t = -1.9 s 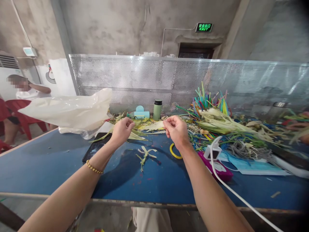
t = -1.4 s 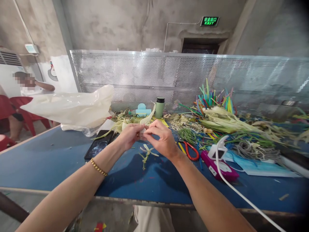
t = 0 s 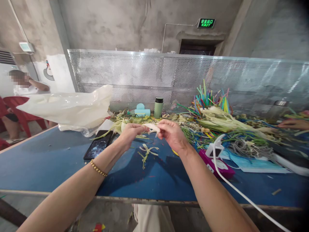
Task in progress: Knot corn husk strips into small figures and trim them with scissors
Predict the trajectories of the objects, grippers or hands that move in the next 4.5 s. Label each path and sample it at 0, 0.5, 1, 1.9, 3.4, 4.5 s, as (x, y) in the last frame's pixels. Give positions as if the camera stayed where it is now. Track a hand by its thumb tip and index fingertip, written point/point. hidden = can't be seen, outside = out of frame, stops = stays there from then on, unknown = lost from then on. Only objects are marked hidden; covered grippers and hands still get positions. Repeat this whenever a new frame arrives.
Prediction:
pale corn husk strip: (152, 128) (136, 117) (158, 123) (149, 126) (150, 127) (134, 119)
scissors with yellow and red handles: (177, 152) (177, 152) (177, 152) (176, 148) (164, 144) (157, 139)
left hand: (147, 128)/(149, 130) (136, 123)/(139, 126) (152, 130)/(152, 137) (143, 134)/(146, 132) (143, 134)/(149, 132) (139, 120)/(137, 119)
right hand: (158, 125)/(160, 129) (182, 119)/(183, 121) (149, 125)/(150, 131) (182, 148)/(180, 148) (166, 146)/(165, 144) (156, 136)/(159, 145)

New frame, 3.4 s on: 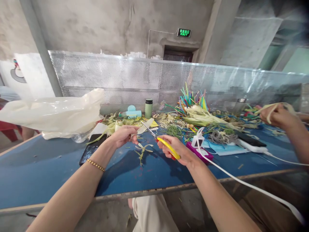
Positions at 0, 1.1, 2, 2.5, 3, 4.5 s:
pale corn husk strip: (144, 127) (129, 120) (129, 117) (135, 121) (134, 122) (140, 124)
scissors with yellow and red handles: (158, 139) (153, 135) (142, 138) (147, 137) hidden (172, 141)
left hand: (138, 134)/(143, 131) (134, 121)/(132, 120) (134, 119)/(133, 120) (133, 119)/(133, 121) (139, 124)/(138, 125) (140, 124)/(138, 127)
right hand: (160, 141)/(158, 141) (151, 133)/(154, 141) (136, 140)/(142, 137) (141, 138)/(146, 136) unknown

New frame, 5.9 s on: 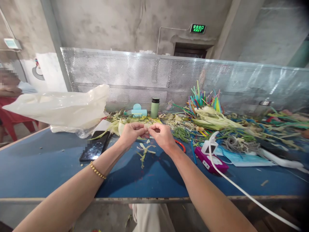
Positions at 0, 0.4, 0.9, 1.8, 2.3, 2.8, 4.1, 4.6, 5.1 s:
left hand: (151, 130)/(148, 130) (149, 129)/(145, 132) (148, 130)/(146, 132) (146, 130)/(144, 130) (147, 130)/(145, 132) (151, 133)/(151, 131) (147, 132)/(144, 131) (143, 133)/(143, 132) (142, 133)/(142, 132)
right hand: (148, 130)/(149, 133) (149, 128)/(150, 134) (146, 132)/(146, 136) (146, 132)/(143, 132) (146, 131)/(145, 134) (151, 130)/(149, 132) (148, 128)/(151, 127) (147, 131)/(144, 133) (147, 131)/(144, 134)

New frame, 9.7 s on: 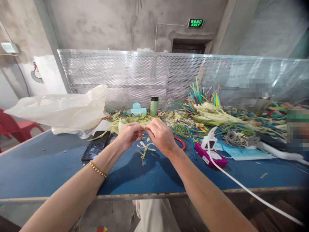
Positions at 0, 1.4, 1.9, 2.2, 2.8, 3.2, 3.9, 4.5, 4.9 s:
pale corn husk strip: (144, 128) (148, 125) (147, 128) (148, 130) (146, 125) (148, 125) (148, 128) (149, 140) (148, 145)
small knotted corn husk figure: (145, 149) (145, 149) (145, 149) (145, 149) (145, 149) (145, 149) (145, 149) (141, 141) (141, 144)
left hand: (145, 130)/(141, 132) (147, 126)/(144, 131) (149, 129)/(147, 135) (148, 134)/(149, 134) (148, 125)/(145, 125) (149, 125)/(148, 126) (146, 129)/(145, 133) (142, 145)/(141, 148) (149, 149)/(145, 148)
right hand: (147, 128)/(147, 132) (153, 123)/(151, 127) (150, 128)/(149, 130) (150, 132)/(150, 134) (146, 126)/(146, 127) (148, 126)/(151, 130) (149, 132)/(150, 133) (153, 141)/(151, 144) (150, 142)/(148, 144)

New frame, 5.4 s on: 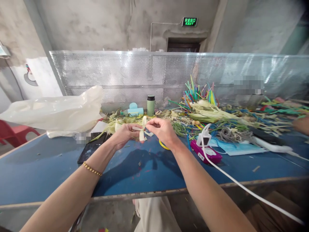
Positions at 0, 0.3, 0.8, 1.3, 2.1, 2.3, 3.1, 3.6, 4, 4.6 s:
small knotted corn husk figure: (143, 130) (146, 129) (143, 126) (145, 125) (141, 126) (143, 127) (148, 125) (146, 127) stops
right hand: (149, 125)/(148, 126) (146, 127)/(146, 130) (145, 130)/(145, 133) (145, 130)/(147, 135) (146, 124)/(150, 131) (146, 123)/(147, 127) (148, 124)/(150, 127) (146, 125)/(150, 128) stops

